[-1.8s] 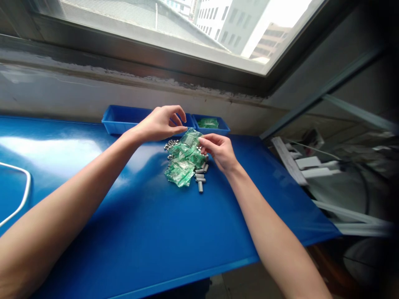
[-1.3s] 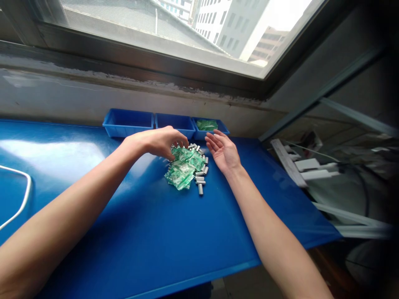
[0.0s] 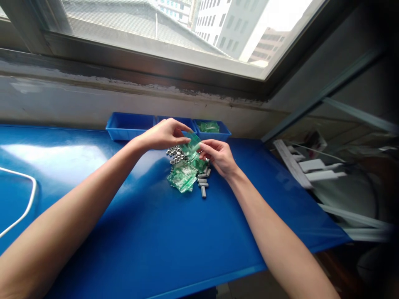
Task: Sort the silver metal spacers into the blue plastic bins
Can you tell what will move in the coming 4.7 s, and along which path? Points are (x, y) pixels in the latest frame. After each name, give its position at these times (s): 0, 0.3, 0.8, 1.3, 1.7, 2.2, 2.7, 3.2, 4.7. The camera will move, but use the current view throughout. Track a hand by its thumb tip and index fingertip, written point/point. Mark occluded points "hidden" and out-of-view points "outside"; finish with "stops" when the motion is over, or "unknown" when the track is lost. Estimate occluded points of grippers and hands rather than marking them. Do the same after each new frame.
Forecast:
small green plastic bag: (193, 145) (203, 131) (208, 125) (208, 125) (208, 125) hidden hidden hidden hidden
small green plastic bag: hidden (185, 173) (185, 173) (187, 173) (198, 161) (201, 142) (217, 125) (210, 126) hidden
small green plastic bag: hidden (198, 162) (198, 162) (198, 162) (198, 162) (198, 162) (198, 162) (198, 163) (208, 127)
left hand: (192, 142)/(192, 134) (187, 151)/(178, 152) (179, 180)/(185, 164) (177, 170)/(185, 167) (189, 156)/(192, 157) (199, 140)/(195, 140) (195, 142)/(192, 142) (195, 170)/(203, 160) (202, 153)/(202, 153)
right hand: (199, 144)/(199, 145) (209, 132)/(211, 134) (212, 136)/(213, 136) (211, 138)/(209, 138) (210, 138)/(207, 139) (210, 135)/(204, 142) (224, 120)/(228, 123) (217, 127)/(219, 127) (220, 128)/(220, 126)

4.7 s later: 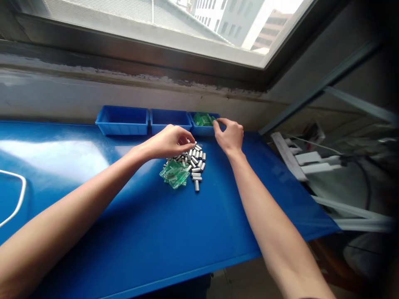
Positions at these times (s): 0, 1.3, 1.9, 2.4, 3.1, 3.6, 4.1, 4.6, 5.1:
small green plastic bag: (175, 173) (192, 150) (217, 121) (207, 119) hidden hidden hidden hidden hidden
small green plastic bag: hidden (176, 176) (176, 176) (176, 176) (176, 176) (176, 176) (177, 174) (176, 171) (180, 164)
left hand: (195, 146)/(195, 147) (190, 145)/(187, 144) (190, 139)/(190, 134) (194, 146)/(193, 144) (196, 180)/(203, 164) (197, 177)/(197, 176) (179, 179)/(184, 167) (180, 173)/(184, 168) (176, 171)/(195, 154)
right hand: (215, 121)/(215, 119) (202, 127)/(192, 136) (218, 122)/(219, 119) (214, 124)/(218, 117) (213, 128)/(209, 123) (207, 132)/(203, 132) (194, 143)/(194, 144) stops

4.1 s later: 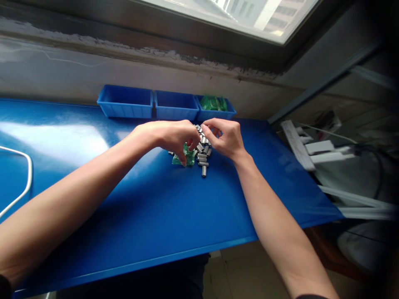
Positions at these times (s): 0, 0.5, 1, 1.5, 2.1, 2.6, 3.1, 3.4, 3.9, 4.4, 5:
small green plastic bag: (185, 157) (183, 155) (186, 148) (195, 139) (206, 110) (215, 102) (215, 102) hidden hidden hidden hidden
left hand: (185, 164)/(190, 153) (186, 158)/(189, 153) (182, 157)/(202, 139) (198, 135)/(195, 133) (194, 116)/(194, 112) (197, 125)/(199, 128) (179, 125)/(180, 130) (178, 131)/(180, 135) (165, 130)/(169, 125) (155, 122)/(163, 116) (157, 125)/(162, 120)
right hand: (201, 127)/(200, 129) (201, 128)/(200, 131) (200, 129)/(199, 131) (203, 120)/(201, 129) (213, 111)/(213, 113) (222, 110)/(223, 106) (203, 119)/(198, 122) (185, 127)/(183, 124) (176, 119)/(174, 121) (185, 118)/(180, 119) (177, 122)/(174, 123)

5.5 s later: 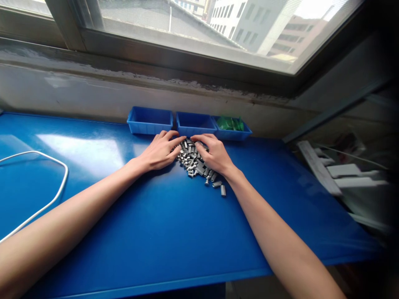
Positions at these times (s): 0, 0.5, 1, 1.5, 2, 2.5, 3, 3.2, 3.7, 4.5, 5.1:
small silver metal spacer: hidden hidden hidden hidden hidden hidden hidden hidden hidden (169, 141) (169, 119)
left hand: (180, 146)/(185, 138) (182, 146)/(187, 139) (182, 144)/(186, 138) (179, 141)/(183, 136) (177, 138)/(182, 135) (166, 135)/(166, 115) (170, 137)/(173, 123) (170, 137)/(174, 121) (180, 144)/(185, 141) (169, 141)/(172, 140) (171, 121)/(171, 117)
right hand: (196, 143)/(188, 139) (193, 145)/(188, 144) (192, 145)/(187, 143) (186, 146)/(181, 142) (183, 147)/(178, 143) (190, 145)/(186, 143) (195, 145)/(192, 140) (200, 145)/(196, 140) (195, 149)/(190, 142) (195, 149)/(188, 147) (195, 149)/(189, 147)

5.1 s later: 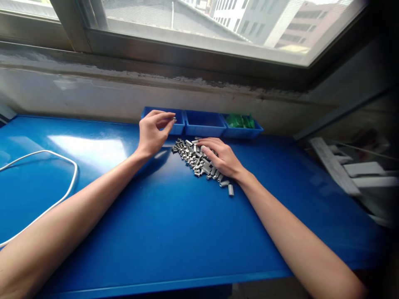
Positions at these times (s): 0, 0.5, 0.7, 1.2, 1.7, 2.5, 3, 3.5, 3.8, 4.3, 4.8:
left hand: (176, 120)/(176, 116) (176, 137)/(185, 134) (175, 144)/(185, 142) (175, 143)/(182, 142) (176, 144)/(179, 143) (176, 143)/(181, 142) (175, 140)/(183, 136) (175, 142)/(182, 138) (178, 136)/(182, 134) (173, 127)/(179, 124) (180, 140)/(177, 143)

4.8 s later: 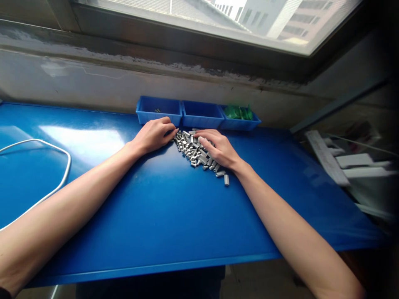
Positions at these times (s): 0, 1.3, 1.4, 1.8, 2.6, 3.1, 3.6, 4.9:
left hand: (177, 131)/(175, 134) (175, 131)/(175, 132) (175, 134)/(176, 132) (169, 138)/(175, 133) (168, 118)/(170, 113) (169, 135)/(165, 135) (172, 134)/(170, 131) (172, 132)/(174, 131)
right hand: (198, 139)/(191, 138) (199, 138)/(192, 138) (199, 138)/(192, 138) (199, 138)/(192, 138) (199, 138)/(192, 138) (199, 138)/(192, 138) (199, 138)/(192, 139) (191, 133)/(186, 127)

